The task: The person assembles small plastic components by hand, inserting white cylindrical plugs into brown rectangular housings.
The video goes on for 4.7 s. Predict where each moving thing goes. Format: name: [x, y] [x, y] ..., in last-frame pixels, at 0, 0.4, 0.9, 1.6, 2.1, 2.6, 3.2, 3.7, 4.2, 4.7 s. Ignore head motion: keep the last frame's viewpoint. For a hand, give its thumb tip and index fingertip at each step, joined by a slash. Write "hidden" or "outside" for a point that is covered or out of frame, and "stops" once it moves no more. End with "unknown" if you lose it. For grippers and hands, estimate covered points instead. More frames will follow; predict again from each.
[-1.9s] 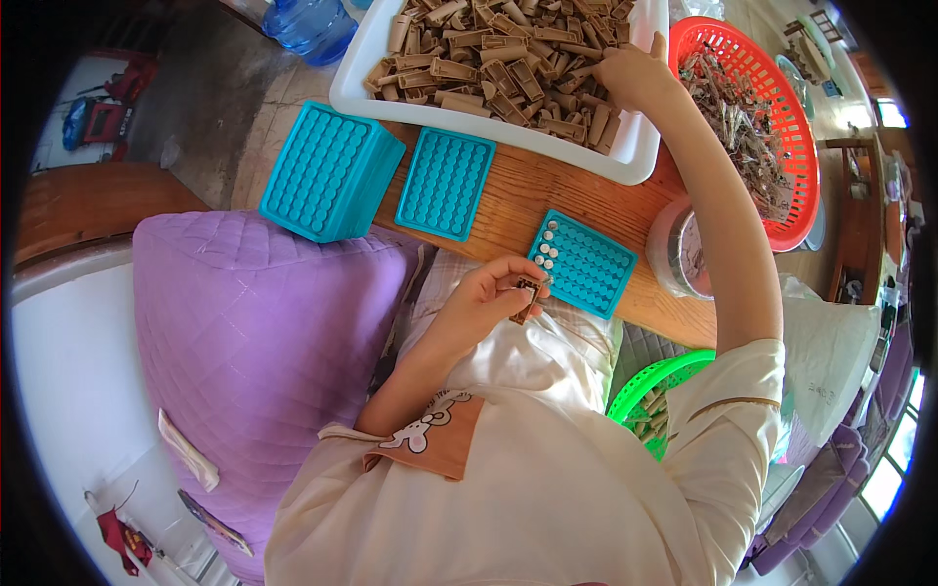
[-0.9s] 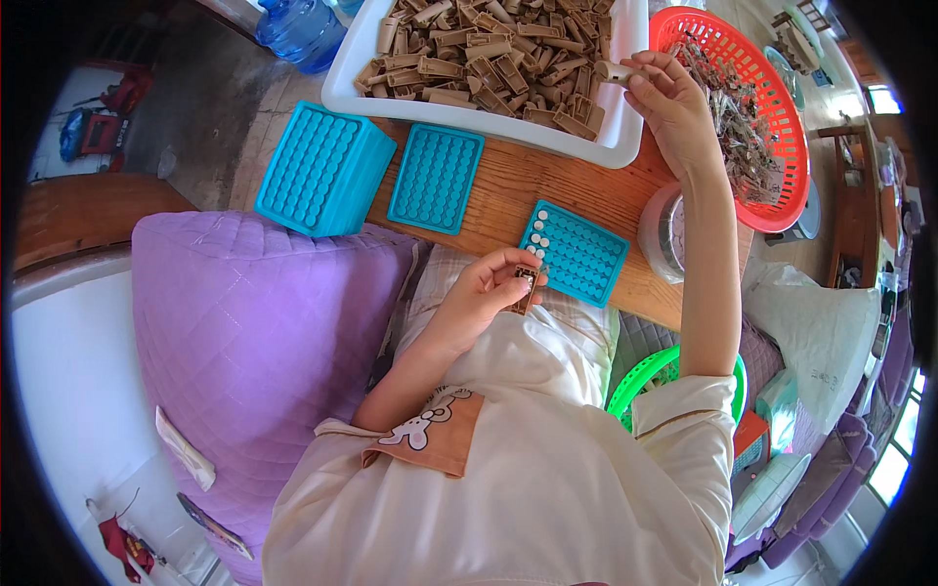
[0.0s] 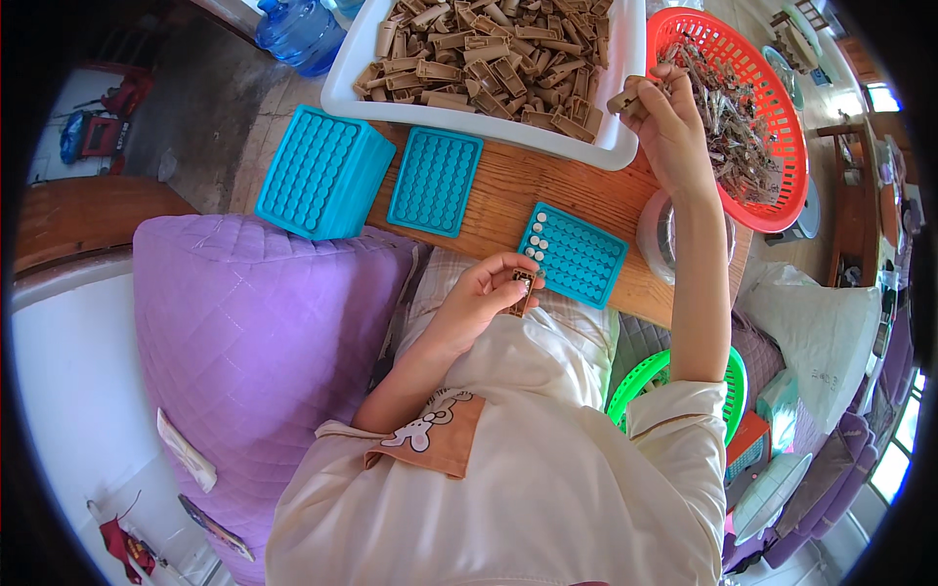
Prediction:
brown housing half with batteries and wire: [520, 293] [517, 294] [527, 267] [536, 262] [536, 270] [537, 268] [508, 252] [516, 254] [536, 286] [549, 298]
brown housing cover half: [627, 100] [618, 92] [638, 181] [559, 266] [548, 272] [545, 268] [516, 253] [523, 253] [544, 288] [557, 300]
left hand: [524, 286]/[533, 270] [520, 287]/[532, 271] [512, 261]/[525, 234] [536, 281]/[536, 235] [556, 292]/[547, 245] [554, 284]/[556, 258] [494, 238]/[519, 223] [489, 237]/[528, 226] [523, 268]/[550, 248] [542, 292]/[561, 270]
right hand: [648, 83]/[648, 71] [616, 89]/[616, 69] [657, 193]/[619, 153] [571, 284]/[585, 257] [544, 287]/[565, 266] [532, 296]/[540, 279] [679, 223]/[684, 217] [708, 223]/[701, 215] [654, 270]/[662, 263] [581, 297]/[590, 293]

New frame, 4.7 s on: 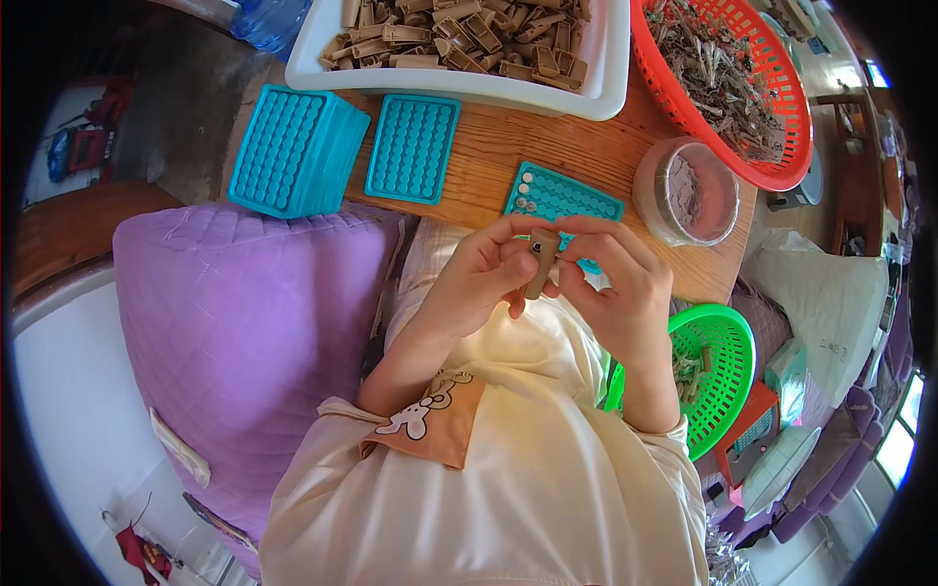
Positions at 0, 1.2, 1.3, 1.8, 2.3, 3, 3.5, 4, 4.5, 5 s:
brown housing half with batteries and wire: [536, 262] [534, 232] [536, 239] [608, 275] [575, 299] [695, 356] hidden hidden hidden hidden
brown housing cover half: [545, 264] [542, 232] [545, 239] [617, 276] [582, 299] [699, 358] hidden hidden hidden hidden
brown plastic housing half: hidden hidden hidden hidden hidden hidden outside [511, 19] [592, 146] [553, 249]
tangled bunch of wired components: [717, 81] [717, 81] [717, 81] [717, 81] [717, 81] [717, 81] [717, 81] [717, 81] [786, 84] [730, 75]
left hand: [527, 256]/[550, 231] [541, 246]/[535, 207] [543, 253]/[536, 212] [581, 350]/[566, 251] [608, 312]/[612, 281] [585, 306]/[591, 266] [495, 24]/[469, 4] [519, 33]/[530, 9] [587, 170]/[615, 153] [546, 272]/[573, 254]
right hand: [572, 260]/[581, 254] [573, 226]/[571, 228] [582, 228]/[573, 231] [634, 285]/[590, 256] [569, 309]/[560, 291] [690, 362]/[693, 346] [757, 185]/[757, 166] [750, 105]/[754, 111] [833, 106]/[828, 96] unknown

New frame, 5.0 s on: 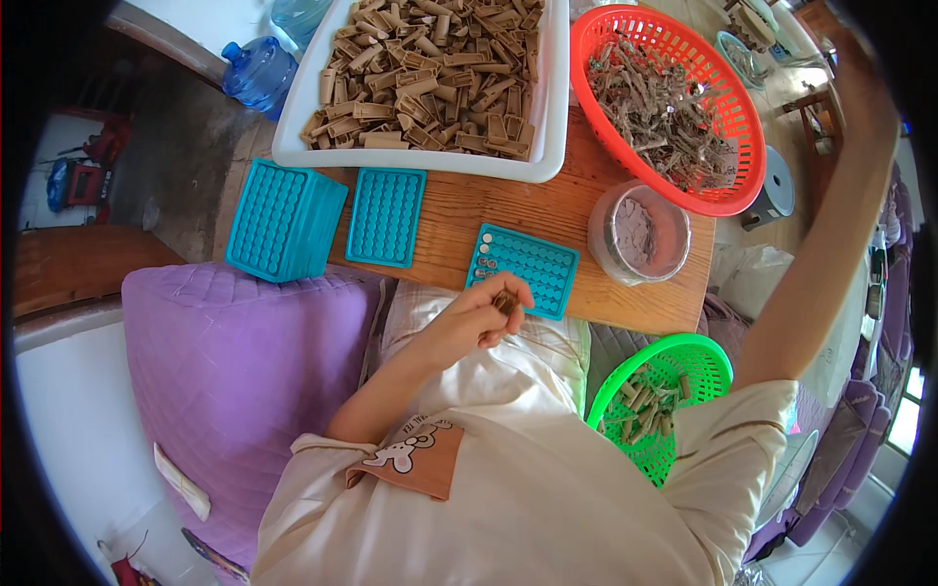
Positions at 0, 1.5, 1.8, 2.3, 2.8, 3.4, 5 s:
brown plastic housing half: [506, 302] [487, 329] [477, 329] [486, 333] [476, 333] [475, 316] [474, 310]
tangled bunch of wired components: [657, 114] [693, 93] [657, 114] stops
left hand: [501, 323]/[524, 305] [488, 345]/[503, 328] [478, 346]/[494, 330] [485, 350]/[501, 335] [477, 349]/[493, 333] [471, 331]/[484, 315] [469, 323]/[480, 308]
right hand: [832, 66]/[818, 45] [750, 104]/[745, 89] [816, 86]/[809, 73] [765, 100]/[762, 91] [714, 118]/[715, 111] [657, 112]/[676, 81] [686, 90]/[690, 62]

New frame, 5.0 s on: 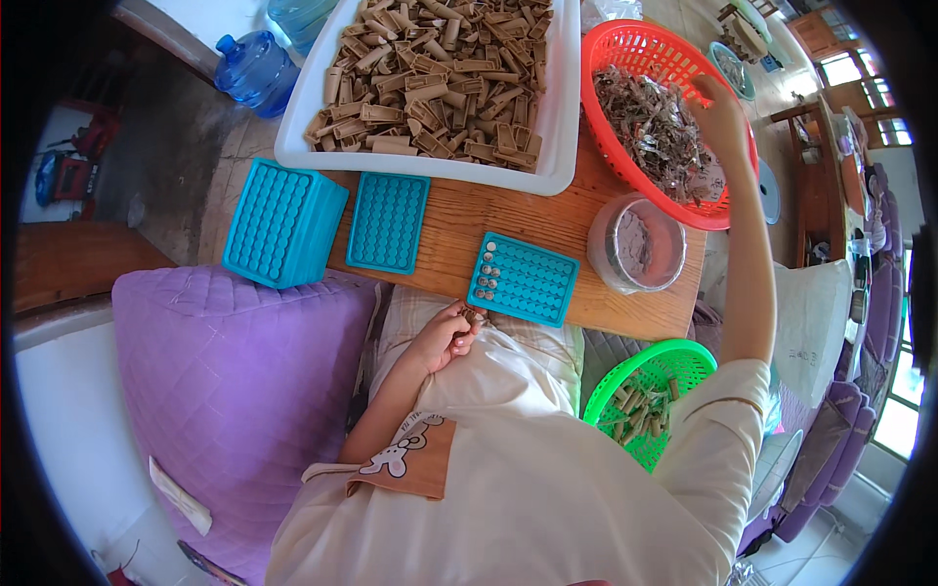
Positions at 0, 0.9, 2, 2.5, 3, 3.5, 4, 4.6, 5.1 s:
tangled bunch of wired components: [655, 132] [716, 95] [872, 154] [726, 151] [829, 115] [650, 131] [641, 128] [651, 131] [651, 131]
left hand: [468, 329]/[479, 314] [470, 327]/[480, 313] [484, 321]/[497, 308] [469, 327]/[478, 314] [471, 325]/[479, 313] unknown
right hand: [688, 108]/[693, 81] [724, 105]/[730, 81] unknown

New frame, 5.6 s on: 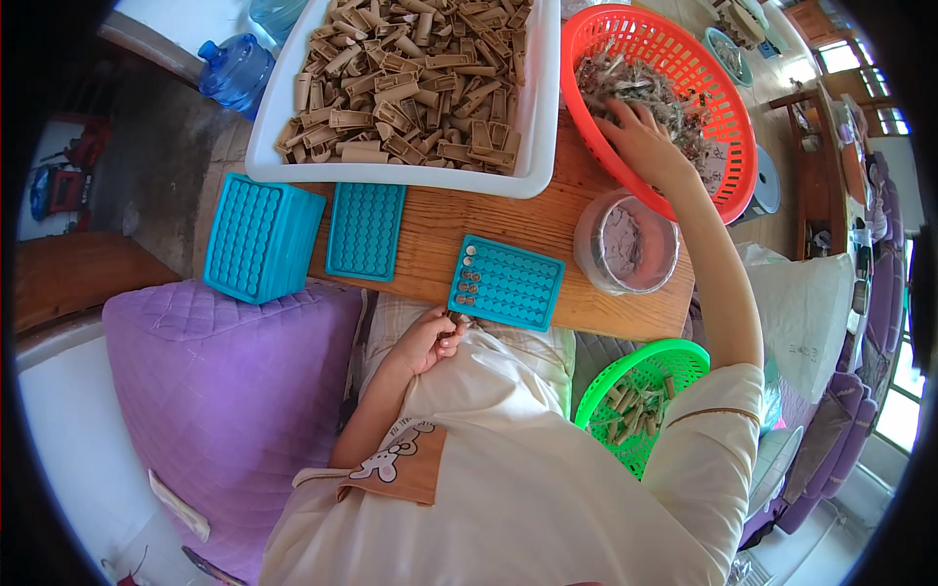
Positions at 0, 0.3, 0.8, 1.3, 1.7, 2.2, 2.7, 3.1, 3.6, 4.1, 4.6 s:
tangled bunch of wired components: [645, 105] [643, 105] [712, 86] [772, 24] [660, 117] [692, 82] [651, 122] stops
right hand: [618, 141]/[599, 117] [618, 137]/[600, 116] [739, 62]/[740, 47] [770, 50]/[760, 44] [687, 121]/[682, 82] [727, 77]/[725, 47] [829, 55]/[825, 54] [781, 72]/[779, 55] [731, 164]/[713, 131] [682, 170]/[694, 154] [669, 133]/[673, 126]

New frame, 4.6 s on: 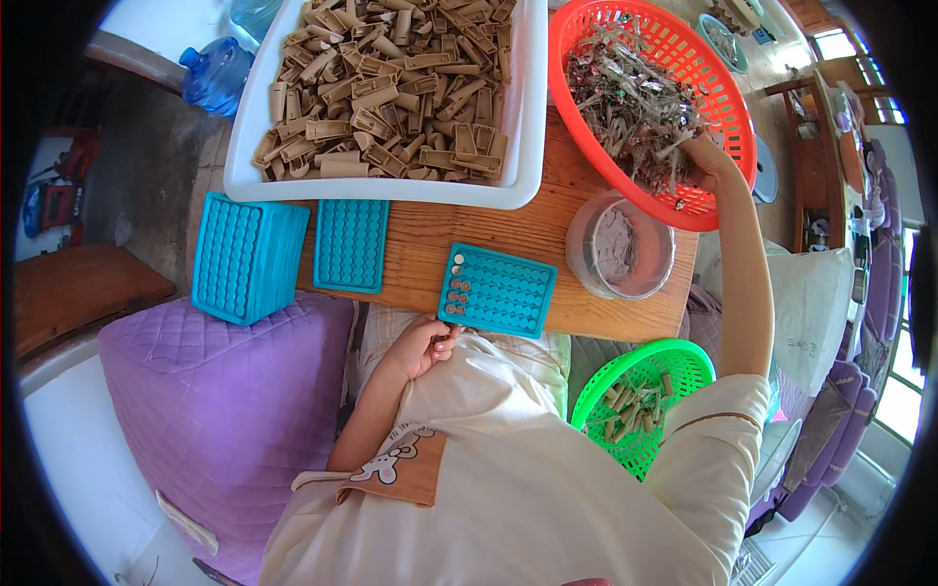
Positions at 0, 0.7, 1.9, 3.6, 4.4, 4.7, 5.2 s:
tangled bunch of wired components: [648, 125] [702, 96] [626, 102] stops
white paper label with writing: [710, 167] [710, 167] [710, 167] [710, 167] [710, 167] [695, 105] [751, 107]
right hand: [666, 129]/[671, 120] [742, 90]/[730, 83] [833, 59]/[820, 34] unknown

